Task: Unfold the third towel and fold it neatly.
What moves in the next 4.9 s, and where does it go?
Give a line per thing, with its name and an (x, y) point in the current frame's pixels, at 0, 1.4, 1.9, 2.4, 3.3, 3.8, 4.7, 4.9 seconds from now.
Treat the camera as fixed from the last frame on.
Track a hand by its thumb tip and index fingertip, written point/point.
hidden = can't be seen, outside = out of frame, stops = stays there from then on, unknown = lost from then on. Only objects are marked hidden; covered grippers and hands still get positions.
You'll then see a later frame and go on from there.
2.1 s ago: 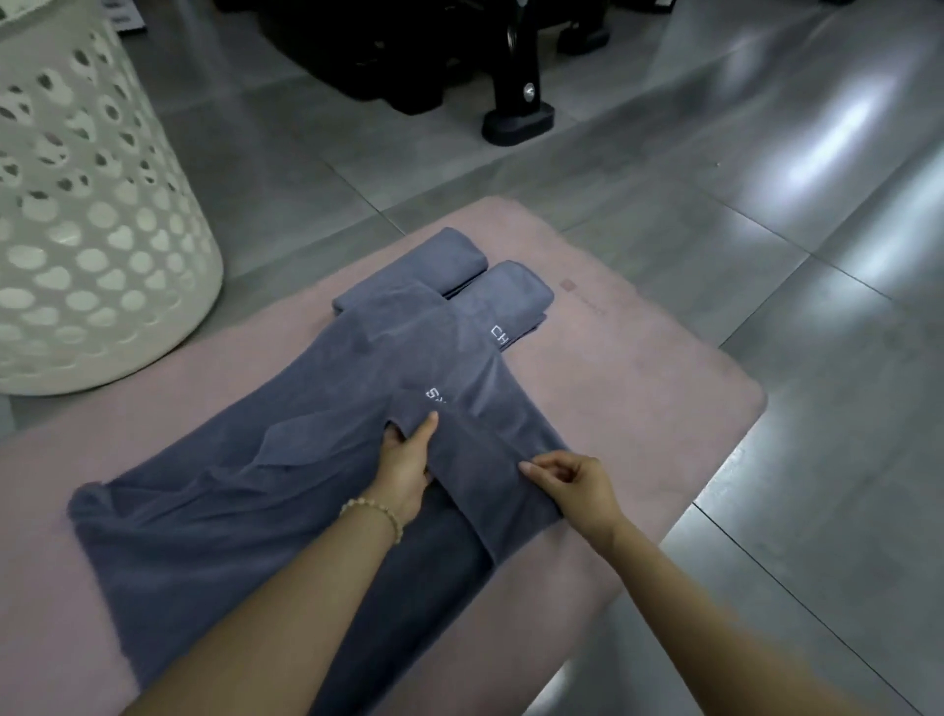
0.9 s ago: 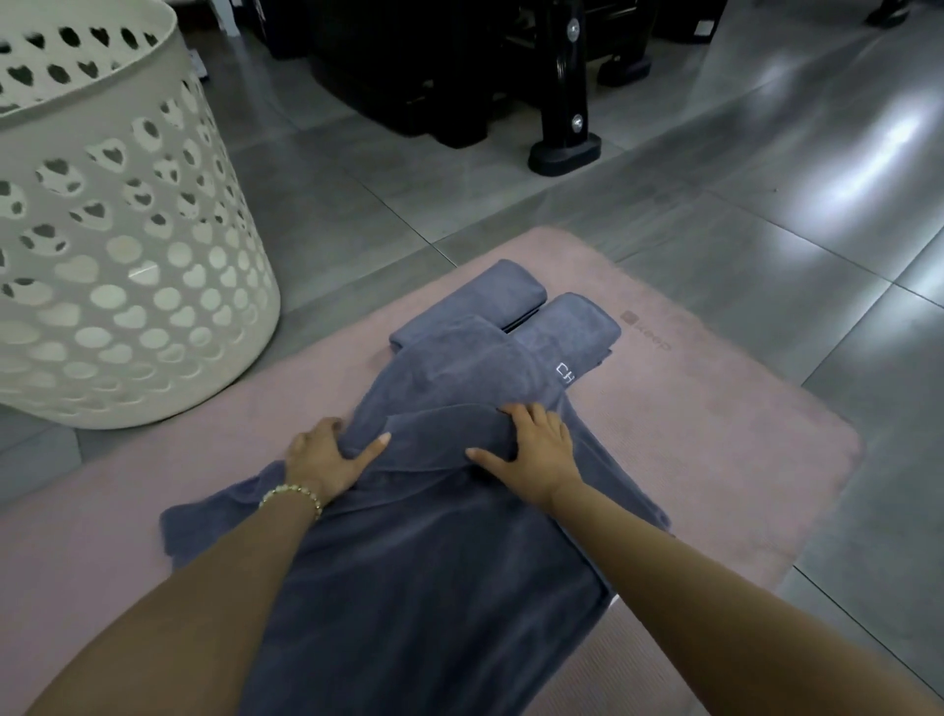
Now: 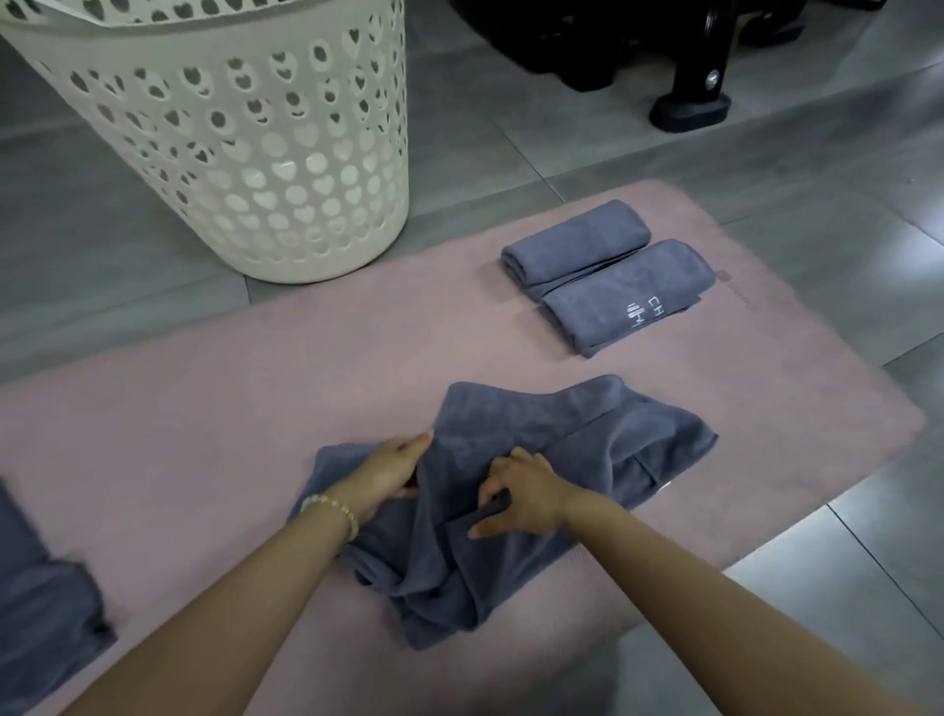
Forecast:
gray-blue towel with white logo: (487, 495) (494, 494) (511, 487) (517, 476) outside hidden (234, 613) (289, 485)
left hand: (435, 427)/(444, 444) (545, 375)/(550, 399) (570, 348)/(543, 375) (556, 344)/(537, 374) unknown
right hand: (463, 530)/(479, 518) (567, 348)/(562, 345) (673, 434)/(688, 422) (672, 431)/(694, 429) unknown

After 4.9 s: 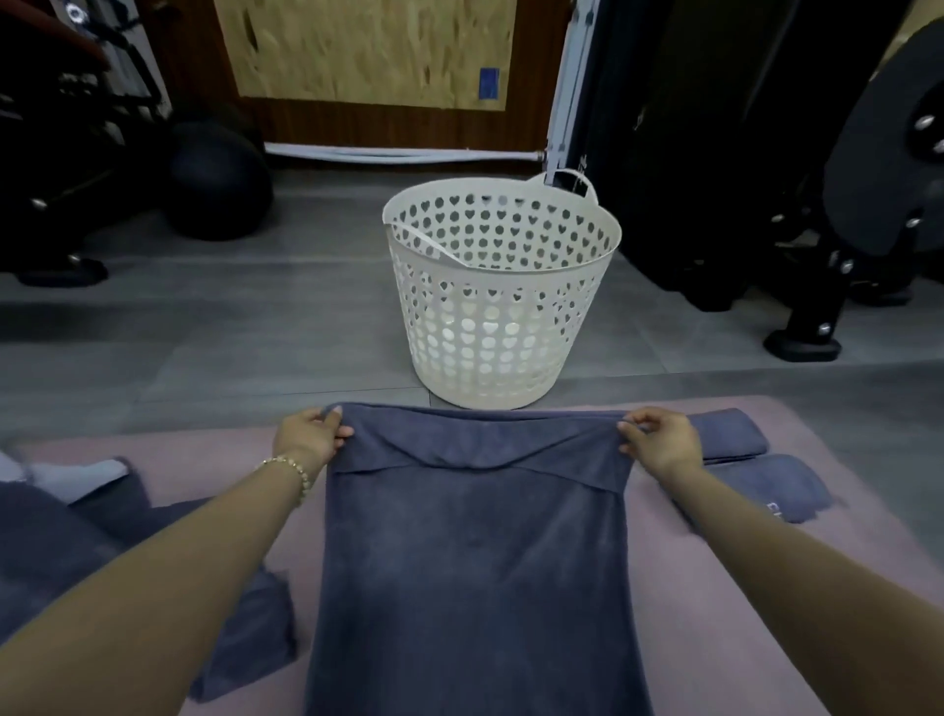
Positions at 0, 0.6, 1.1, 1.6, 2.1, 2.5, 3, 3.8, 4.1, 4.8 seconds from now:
gray-blue towel with white logo: (479, 568) (472, 605) (470, 603) (475, 606) (472, 548) (473, 539) (471, 660) (473, 648) (470, 614) (468, 621)
left hand: (334, 409)/(340, 423) (356, 633)/(330, 655) (331, 682)/(329, 712) (318, 698)/outside (302, 566)/(310, 570) (369, 570)/(351, 588) outside/(333, 711) (342, 598)/(341, 596) (348, 535)/(338, 543) (343, 645)/(347, 652)
right hand: (621, 425)/(624, 426) (607, 640)/(623, 623) (619, 713)/outside outside (634, 567)/(631, 567) (585, 587)/(598, 603) outside (630, 597)/(633, 606) (588, 517)/(593, 522) (595, 644)/(602, 665)

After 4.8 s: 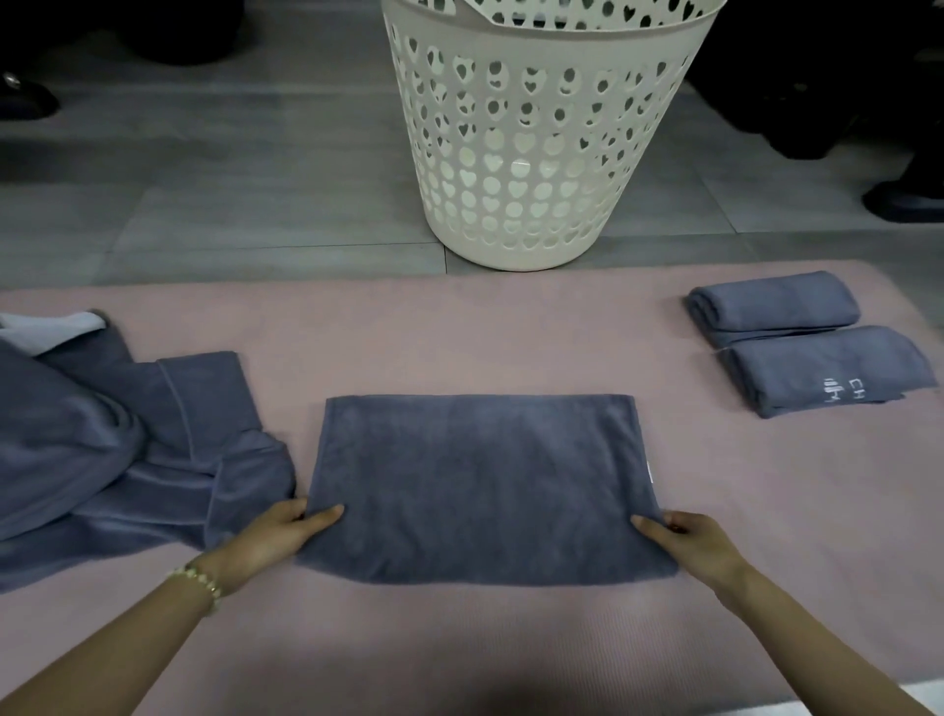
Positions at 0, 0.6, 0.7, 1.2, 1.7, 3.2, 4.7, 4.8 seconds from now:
gray-blue towel with white logo: (487, 490) (485, 491) (482, 490) (486, 489) (524, 484) (569, 492) (496, 486) (500, 492)
left hand: (348, 508)/(352, 515) (334, 530)/(322, 561) (320, 524)/(294, 569) (345, 534)/(310, 514) (482, 456)/(474, 417) (548, 435)/(506, 420) (431, 459)/(446, 467) (428, 488)/(424, 453)
right hand: (630, 519)/(635, 539) (643, 515)/(648, 536) (644, 517)/(651, 537) (557, 505)/(567, 483) (569, 453)/(532, 464) (620, 539)/(632, 540) (580, 429)/(566, 413) (577, 442)/(573, 432)

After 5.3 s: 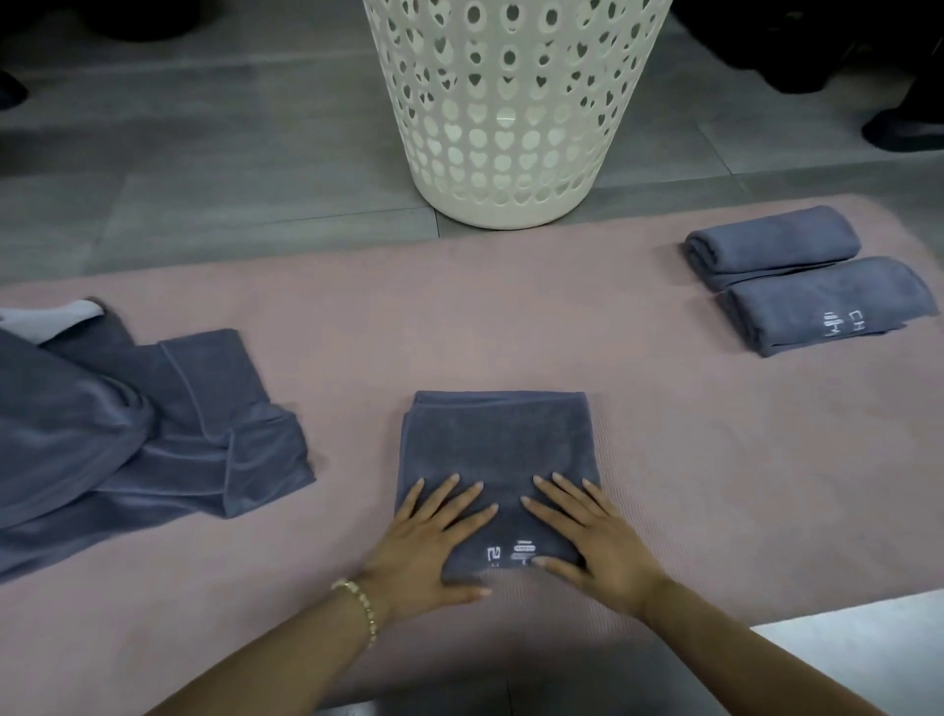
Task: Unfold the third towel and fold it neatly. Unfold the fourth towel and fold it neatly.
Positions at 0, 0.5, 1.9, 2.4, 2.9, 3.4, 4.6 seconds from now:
gray-blue towel with white logo: (499, 475) (496, 476) (489, 502) (535, 404) (747, 361) (940, 354) (903, 384)
left hand: (488, 590)/(487, 507) (480, 528)/(491, 491) (406, 456)/(405, 474) (575, 428)/(541, 410) (727, 349)/(715, 328) (700, 402)/(667, 345) (434, 413)/(415, 378)
right hand: (532, 552)/(523, 492) (539, 567)/(528, 505) (470, 504)/(483, 464) (545, 386)/(529, 404) (759, 347)/(719, 343) (937, 338)/(916, 337) (539, 384)/(564, 341)

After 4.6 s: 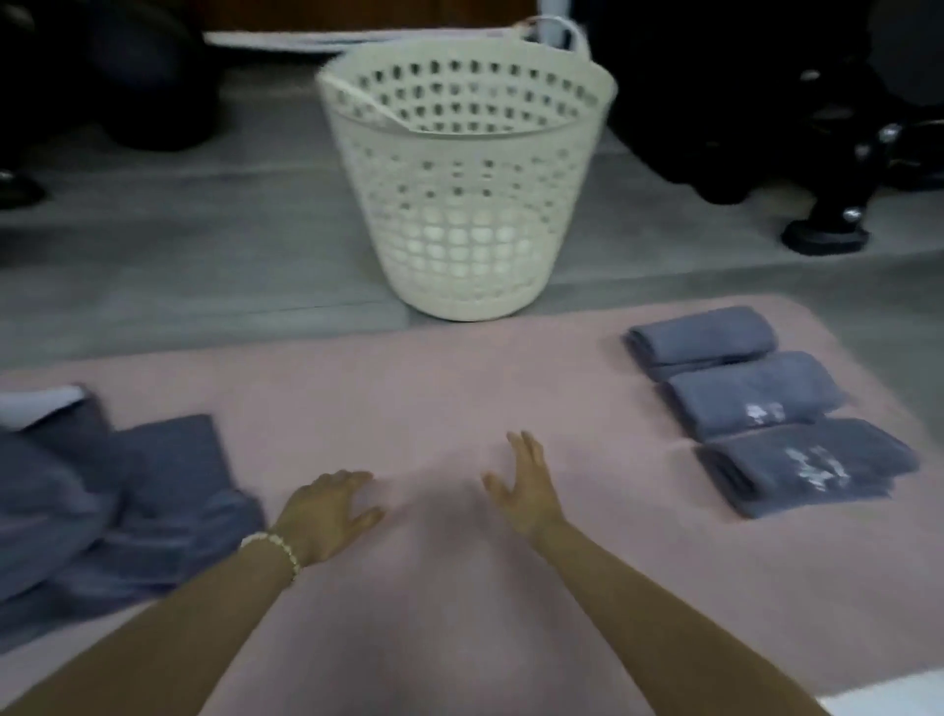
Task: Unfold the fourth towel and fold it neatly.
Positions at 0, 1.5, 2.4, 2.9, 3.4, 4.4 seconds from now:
gray-blue towel with white logo: (44, 502) outside hidden hidden outside (342, 405)
left hand: (385, 502)/(372, 466) outside unknown
right hand: (485, 472)/(510, 431) outside/(62, 351) unknown

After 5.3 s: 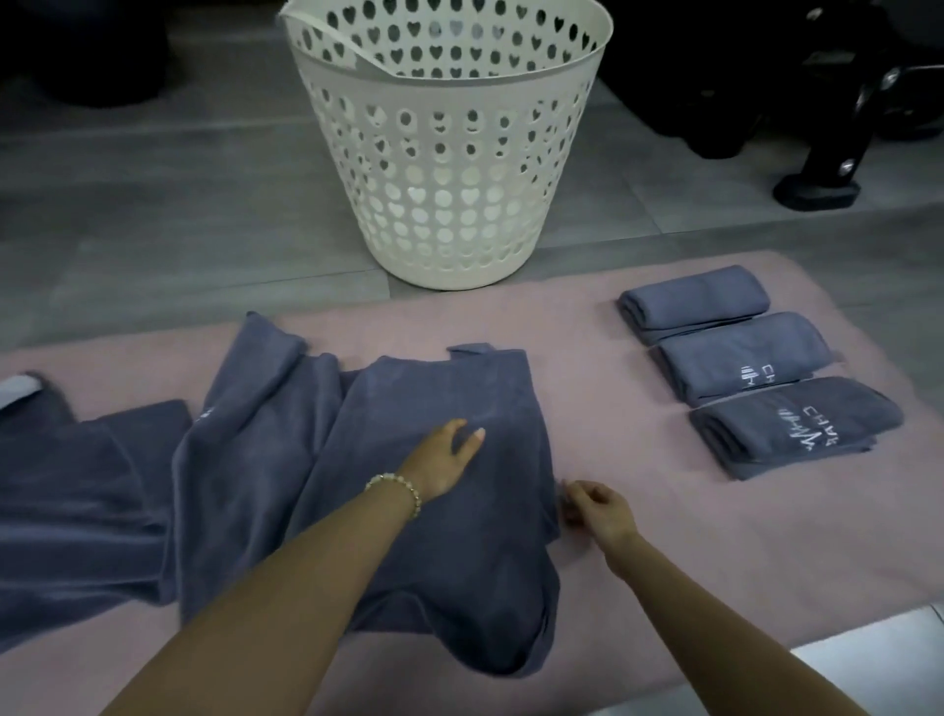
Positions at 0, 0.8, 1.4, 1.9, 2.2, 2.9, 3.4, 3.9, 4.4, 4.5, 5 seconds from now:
gray-blue towel with white logo: (376, 487) (393, 482) (478, 487) (519, 483) (572, 479) (577, 449) (585, 461) (656, 443) (608, 430) stops
left hand: (481, 432)/(464, 422) (540, 419)/(535, 441) (633, 432)/(611, 411) (684, 433)/(654, 439) (732, 375)/(717, 384) (667, 270)/(663, 279) (661, 299)/(663, 310) (662, 286)/(660, 279) (720, 382)/(711, 390) (722, 378)/(711, 382) (726, 375)/(729, 383)
right hand: (564, 486)/(561, 499) (574, 427)/(552, 442) (710, 524)/(703, 537) (691, 550)/(687, 543) (702, 511)/(686, 497) (753, 514)/(743, 521) (690, 489)/(706, 515) (852, 490)/(840, 496) (780, 483)/(808, 484) (766, 484)/(791, 484) (777, 496)/(781, 497)

